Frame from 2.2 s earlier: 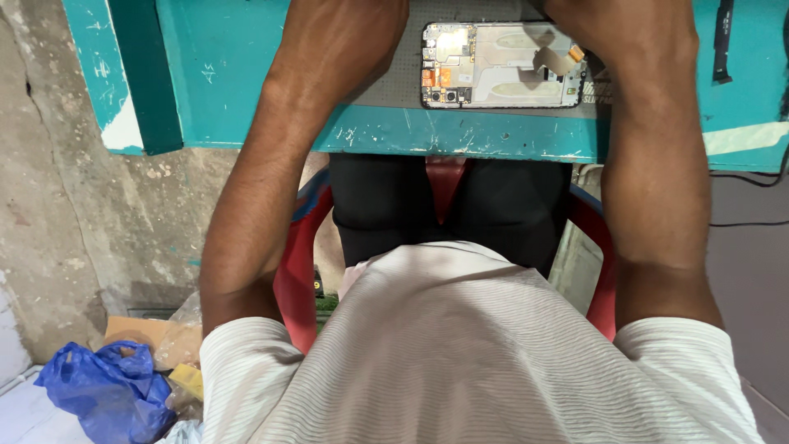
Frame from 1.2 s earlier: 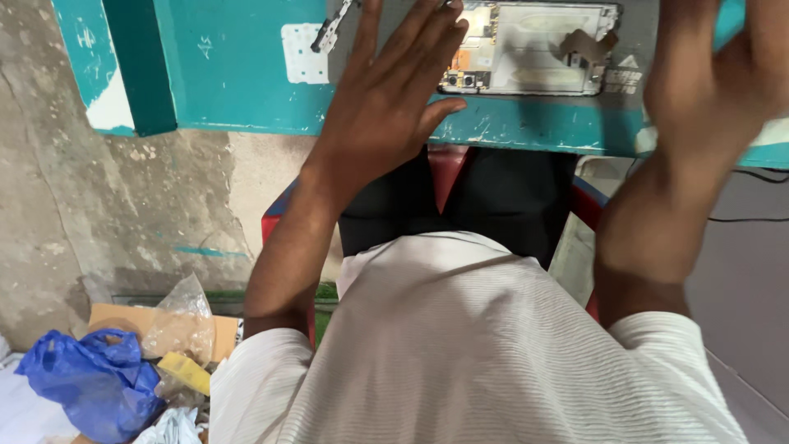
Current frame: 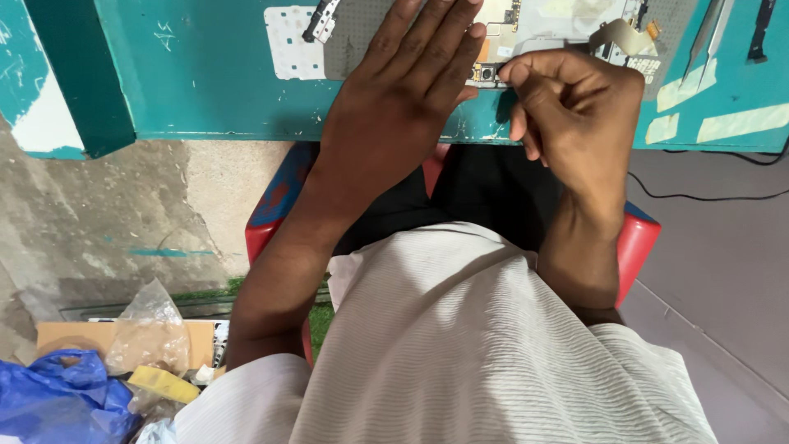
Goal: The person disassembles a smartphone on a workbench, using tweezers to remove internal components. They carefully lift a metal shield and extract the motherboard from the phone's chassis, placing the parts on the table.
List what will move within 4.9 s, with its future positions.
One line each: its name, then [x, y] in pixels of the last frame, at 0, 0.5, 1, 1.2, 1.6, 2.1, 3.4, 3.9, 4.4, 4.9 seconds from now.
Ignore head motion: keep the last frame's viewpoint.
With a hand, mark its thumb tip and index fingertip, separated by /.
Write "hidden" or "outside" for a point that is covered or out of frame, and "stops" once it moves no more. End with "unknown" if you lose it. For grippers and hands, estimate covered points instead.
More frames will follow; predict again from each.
opened smartphone chassis with motherboard: [547, 37] [547, 37] [547, 37] [547, 37] [547, 37] [547, 37] [585, 77] [458, 51] [492, 71] [504, 63]
metal tweezers: [710, 30] [710, 30] [710, 30] [710, 30] [710, 30] [710, 30] [710, 30] [710, 30] outside [715, 146]
left hand: [470, 94]/[469, 27] [469, 96]/[475, 27] [468, 95]/[472, 30] [470, 96]/[473, 29] [472, 95]/[475, 29] [473, 95]/[472, 29] [517, 157]/outside outside outside/[560, 3] outside
right hand: [521, 69]/[507, 71] [522, 66]/[507, 76] [534, 64]/[515, 75] [531, 60]/[517, 68] [527, 68]/[511, 79] [532, 65]/[517, 78] [547, 149]/outside [536, 165]/[635, 101] [783, 7]/outside [697, 159]/[767, 124]

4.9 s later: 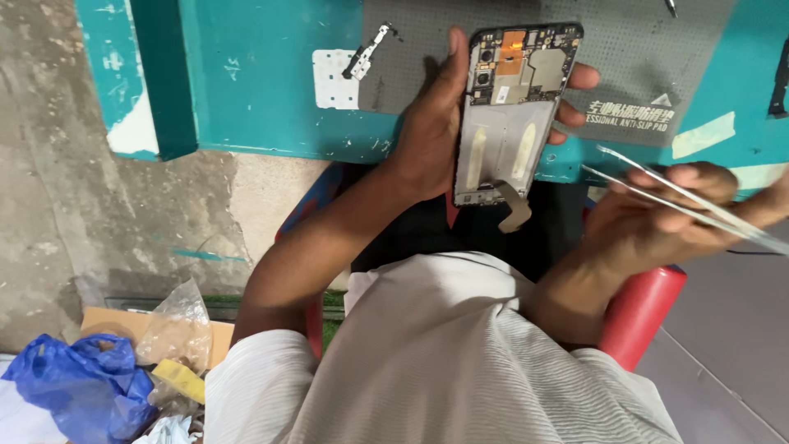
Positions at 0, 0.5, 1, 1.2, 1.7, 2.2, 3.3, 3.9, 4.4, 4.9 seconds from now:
opened smartphone chassis with motherboard: [513, 116] [514, 107] [503, 106] [502, 104] [501, 105] [505, 105] stops
metal tweezers: [693, 206] [572, 179] [546, 181] [540, 176] [532, 176] [525, 180] [535, 173] [539, 174] [549, 181] [529, 176]
left hand: [445, 38]/[558, 60] [443, 29]/[560, 54] [434, 29]/[542, 38] [430, 27]/[539, 37] [430, 25]/[534, 39] [436, 27]/[536, 40] [438, 28]/[535, 39] [441, 31]/[536, 40] [446, 34]/[541, 41] [447, 32]/[541, 45]
right hand: [676, 215]/[740, 191] [556, 186]/[581, 178] [536, 182]/[543, 173] [520, 171]/[534, 165] [508, 158]/[520, 159] [502, 169]/[515, 169] [499, 165]/[532, 160] [504, 162]/[535, 163] [518, 170]/[545, 158] [491, 180]/[537, 156]

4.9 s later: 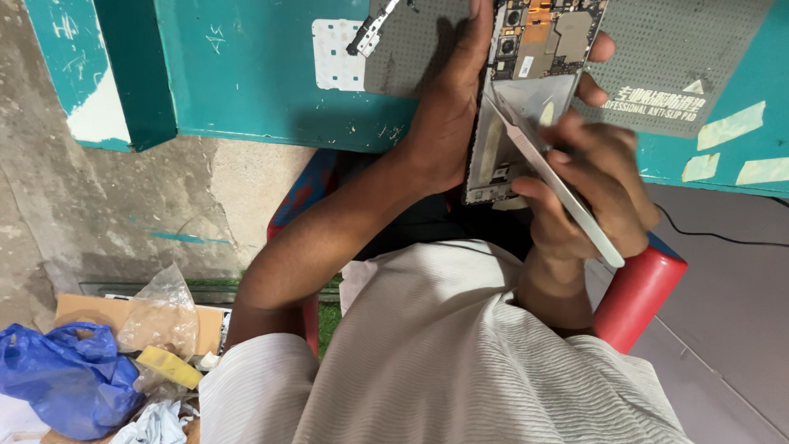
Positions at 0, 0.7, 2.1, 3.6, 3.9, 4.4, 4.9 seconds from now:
metal tweezers: [552, 176] [549, 178] [538, 176] [550, 206] [624, 183] [601, 188] [600, 180]
left hand: [467, 6]/[576, 26] [469, 10]/[578, 28] [468, 10]/[567, 25] outside/[578, 25] outside/[592, 29] [477, 1]/[591, 25] [464, 2]/[572, 35]
right hand: [512, 181]/[563, 155] [518, 180]/[548, 164] [520, 163]/[536, 163] [529, 186]/[546, 188] [605, 181]/[630, 170] [581, 175]/[606, 173] [578, 160]/[600, 159]

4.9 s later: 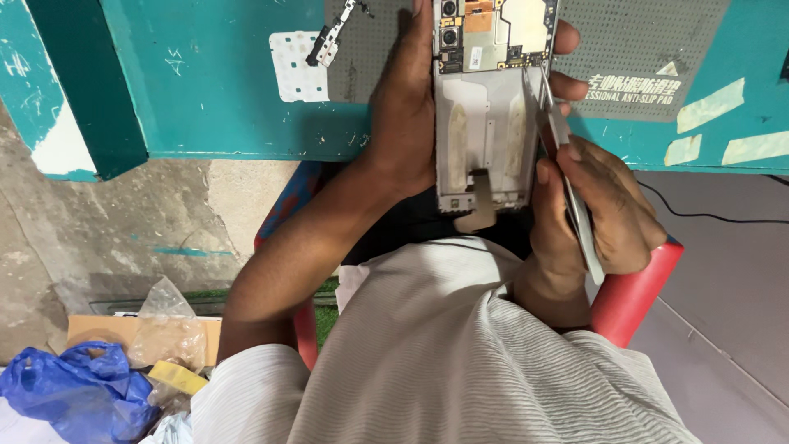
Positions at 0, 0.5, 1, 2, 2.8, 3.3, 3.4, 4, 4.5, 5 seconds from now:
metal tweezers: [571, 173] [540, 169] [538, 167] [554, 162] [564, 167] [563, 166] [563, 166] [629, 166] [552, 170] [548, 160]
left hand: [412, 4]/[527, 26] [399, 6]/[530, 22] [397, 6]/[524, 20] [398, 4]/[525, 20] [402, 3]/[520, 8] [405, 9]/[522, 15] [406, 9]/[522, 16] [422, 37]/[536, 42] [392, 14]/[520, 39] [395, 4]/[526, 27]
right hand: [547, 153]/[569, 151] [523, 157]/[536, 156] [526, 156]/[531, 163] [538, 157]/[537, 162] [549, 161]/[555, 163] [543, 157]/[556, 159] [545, 158]/[558, 159] [594, 142]/[619, 128] [536, 155]/[540, 153] [526, 159]/[532, 163]

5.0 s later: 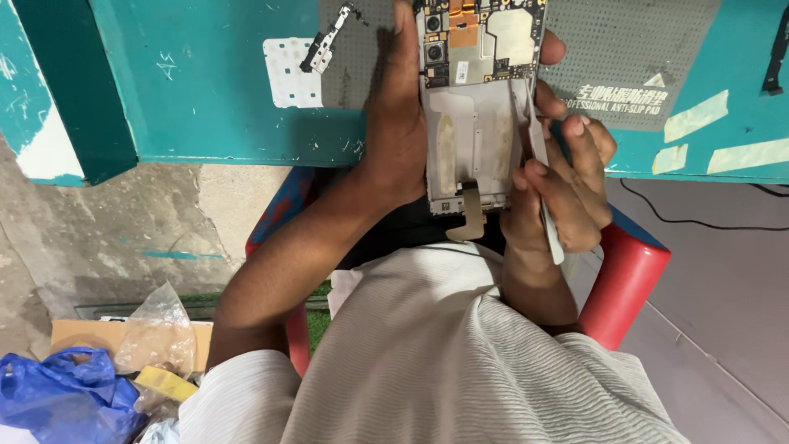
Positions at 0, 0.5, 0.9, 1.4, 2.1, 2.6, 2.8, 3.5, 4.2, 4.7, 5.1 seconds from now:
opened smartphone chassis with motherboard: [477, 96] [478, 97] [485, 99] [485, 104] stops
left hand: [390, 14]/[518, 38] [393, 7]/[527, 48] [395, 7]/[537, 56] [402, 9]/[537, 64] [401, 11]/[535, 53] [398, 10]/[533, 54] [408, 8]/[538, 49] [415, 17]/[549, 31] [412, 19]/[554, 33] [414, 20]/[553, 40] [413, 19]/[551, 29]
right hand: [519, 166]/[524, 169] [507, 189]/[519, 179] [494, 193]/[506, 180] [504, 200]/[519, 187] [497, 215]/[513, 188] [496, 212]/[514, 186] [504, 205]/[521, 184] [511, 199]/[527, 177] [511, 192]/[527, 180] stops

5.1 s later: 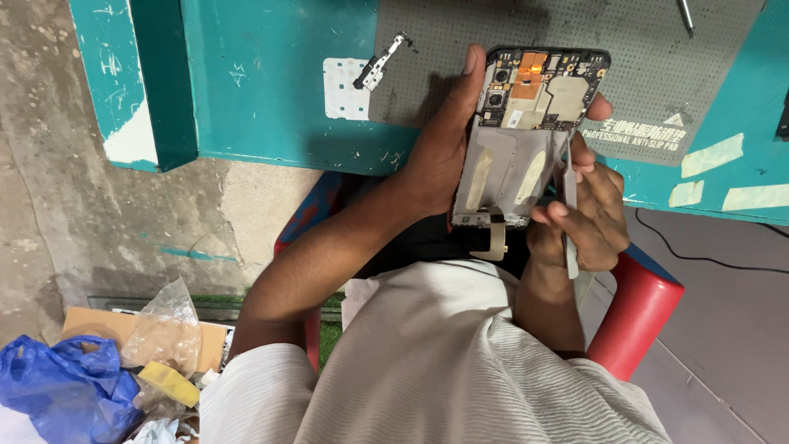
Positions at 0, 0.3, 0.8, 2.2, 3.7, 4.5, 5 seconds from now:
metal tweezers: [570, 199] [572, 199] [571, 200] [569, 205] [577, 206] [677, 79] [675, 34]
left hand: [464, 54]/[586, 74] [466, 54]/[586, 80] [462, 50]/[584, 97] [467, 60]/[579, 100] [464, 50]/[576, 90] [464, 74]/[581, 95] [480, 97]/[579, 106]
right hand: [537, 213]/[552, 205] [539, 213]/[552, 205] [540, 211]/[554, 208] [542, 212]/[543, 210] [550, 214]/[557, 213] [671, 82]/[700, 61] [649, 54]/[677, 17]

